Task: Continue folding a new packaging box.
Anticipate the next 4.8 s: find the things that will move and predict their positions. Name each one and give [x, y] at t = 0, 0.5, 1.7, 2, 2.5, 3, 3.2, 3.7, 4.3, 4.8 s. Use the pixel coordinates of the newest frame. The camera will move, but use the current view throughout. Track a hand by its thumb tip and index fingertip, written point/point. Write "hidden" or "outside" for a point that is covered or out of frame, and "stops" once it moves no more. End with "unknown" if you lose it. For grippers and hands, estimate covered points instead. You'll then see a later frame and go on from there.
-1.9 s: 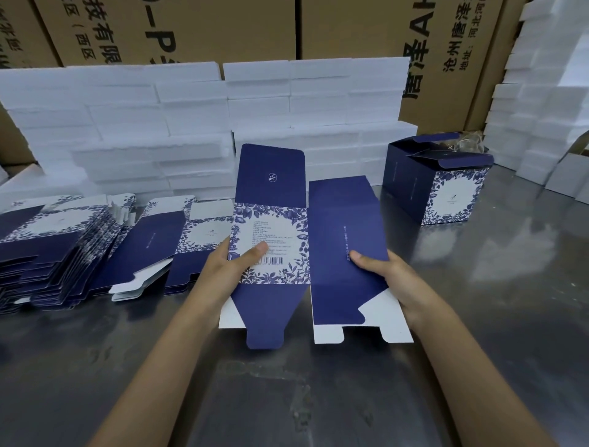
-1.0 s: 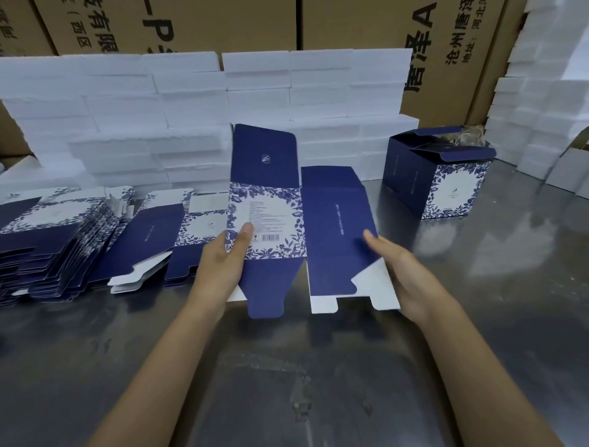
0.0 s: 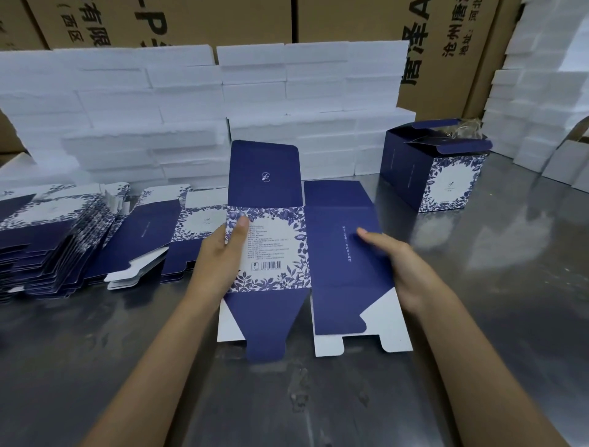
navy floral packaging box: [307, 247] [306, 264] [309, 225] [309, 226] [299, 228] [293, 227] [293, 227] [297, 230] [303, 229] [314, 231]
left hand: [246, 214]/[259, 230] [233, 211]/[240, 244] [297, 233]/[273, 189] [297, 227]/[284, 205] [292, 240]/[286, 208] [271, 241]/[279, 213] [273, 237]/[280, 212] [281, 238]/[285, 213] [289, 243]/[292, 212] [316, 274]/[312, 214]
right hand: [353, 233]/[342, 232] [347, 233]/[337, 239] [357, 236]/[336, 214] [327, 244]/[337, 212] [316, 246]/[330, 228] [315, 276]/[339, 283] [313, 272]/[340, 283] [317, 256]/[348, 272] [336, 226]/[343, 217] [326, 234]/[332, 204]

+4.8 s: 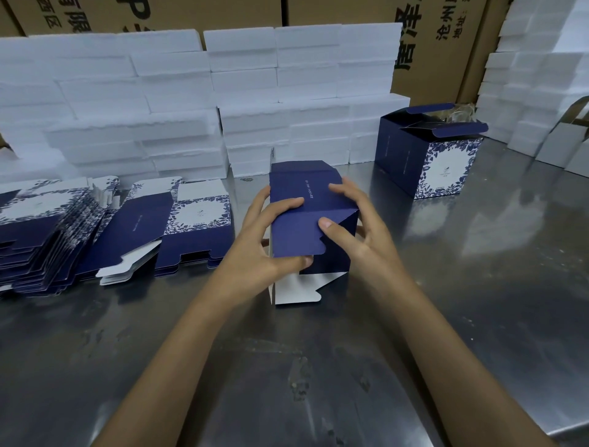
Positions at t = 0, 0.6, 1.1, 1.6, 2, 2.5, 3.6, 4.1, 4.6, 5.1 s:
navy floral packaging box: [310, 219] [310, 221] [309, 221] [310, 219] [310, 218] [293, 203] [297, 214] [296, 221] [305, 226] [308, 228]
left hand: [313, 262]/[308, 202] [300, 225]/[301, 208] [303, 221]/[303, 207] [292, 224]/[293, 207] [289, 222]/[291, 205] [249, 216]/[250, 192] [257, 195]/[267, 203] [288, 224]/[289, 201] [299, 229]/[300, 214] [305, 227]/[305, 214]
right hand: [322, 222]/[328, 191] [313, 225]/[317, 207] [311, 221]/[314, 206] [319, 220]/[321, 207] [330, 217]/[333, 208] [368, 193]/[365, 183] [310, 227]/[315, 193] [309, 252]/[320, 182] [311, 232]/[311, 213] [313, 229]/[317, 216]

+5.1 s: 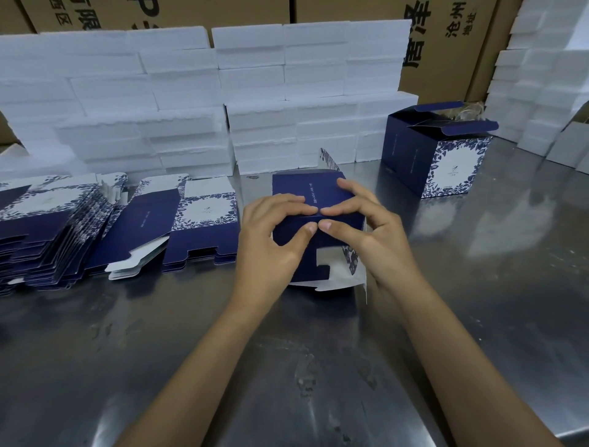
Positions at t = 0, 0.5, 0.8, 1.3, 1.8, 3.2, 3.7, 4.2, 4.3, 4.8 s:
navy floral packaging box: [316, 226] [317, 225] [315, 225] [316, 225] [317, 223] [316, 218] [311, 216] [318, 217] [321, 217] [325, 218]
left hand: [312, 224]/[312, 211] [316, 221]/[316, 210] [313, 220]/[313, 207] [316, 220]/[319, 206] [306, 219]/[311, 207] [324, 256]/[309, 229] [314, 242]/[304, 224] [305, 256]/[290, 192] [308, 255]/[291, 191] [316, 254]/[292, 186]
right hand: [320, 227]/[324, 214] [324, 226]/[327, 212] [323, 227]/[323, 206] [328, 224]/[327, 208] [333, 221]/[331, 207] [371, 242]/[345, 204] [324, 258]/[323, 209] [320, 231]/[339, 205] [323, 229]/[341, 204] [327, 226]/[344, 206]

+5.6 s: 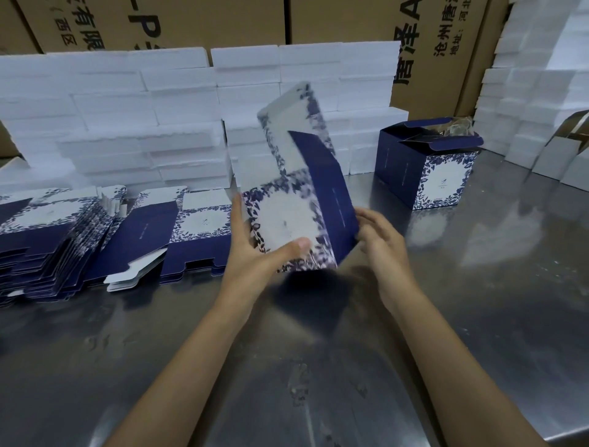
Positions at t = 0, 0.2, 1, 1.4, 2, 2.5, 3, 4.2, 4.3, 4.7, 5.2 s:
navy floral packaging box: [296, 212] [312, 250] [321, 250] [320, 250] [317, 248] [315, 247] [320, 247] [311, 251] [312, 250] [313, 253] [308, 257]
left hand: [311, 243]/[246, 186] [272, 207]/[269, 193] [286, 221]/[297, 212] [278, 224]/[291, 223] [278, 203]/[288, 201] [274, 197]/[284, 195] [285, 202]/[289, 187] [277, 211]/[263, 186] [275, 211]/[254, 181] [262, 204]/[276, 198] [289, 189]/[293, 201]
right hand: [357, 232]/[345, 211] [355, 230]/[345, 211] [330, 229]/[331, 208] [332, 231]/[336, 203] [333, 231]/[337, 198] [329, 229]/[334, 197] [343, 214]/[338, 206] [329, 194]/[347, 213] [331, 188]/[336, 194] [349, 198]/[333, 199] [297, 192]/[301, 206]

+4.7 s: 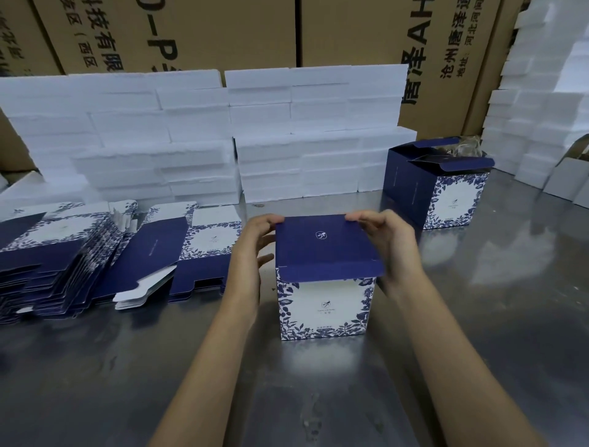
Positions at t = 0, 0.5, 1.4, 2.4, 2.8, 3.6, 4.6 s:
navy floral packaging box: [325, 275] [319, 278] [321, 276] [318, 277] [320, 276] [386, 253] [482, 213]
left hand: [275, 224]/[288, 218] [300, 209]/[305, 221] [282, 212]/[288, 223] [319, 267]/[315, 254] [308, 269]/[309, 258] [382, 248]/[386, 232] [491, 207]/[498, 191]
right hand: [361, 219]/[345, 220] [308, 211]/[313, 226] [326, 207]/[329, 219] [328, 262]/[324, 252] [330, 271]/[327, 253] [418, 251]/[411, 236] [500, 237]/[518, 194]

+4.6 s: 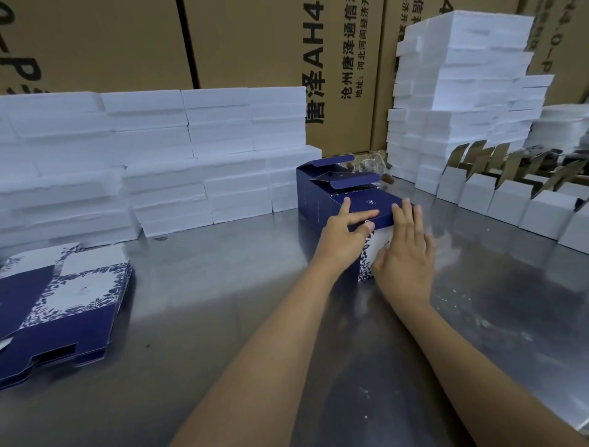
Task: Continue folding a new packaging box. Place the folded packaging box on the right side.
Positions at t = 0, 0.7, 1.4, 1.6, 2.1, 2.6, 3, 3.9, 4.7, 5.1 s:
navy floral packaging box: [39, 300] [39, 300] [37, 305] [42, 301] [75, 277] [171, 231] [201, 263] [180, 309] [191, 277] [216, 268]
left hand: [372, 224]/[378, 207] [262, 309]/[272, 286] [3, 326]/[26, 312] outside [25, 294]/outside [70, 335]/[69, 256] [138, 332]/[156, 293] [68, 294]/[64, 284] [89, 305]/[109, 312] [151, 322]/[140, 280]
right hand: [389, 250]/[397, 208] [335, 283]/[318, 243] [47, 357]/[100, 319] [86, 332]/[107, 318] [146, 293]/[149, 324] [198, 306]/[181, 299] [213, 283]/[212, 275] [208, 289]/[202, 292] [231, 277]/[225, 279] [254, 257]/[236, 261]

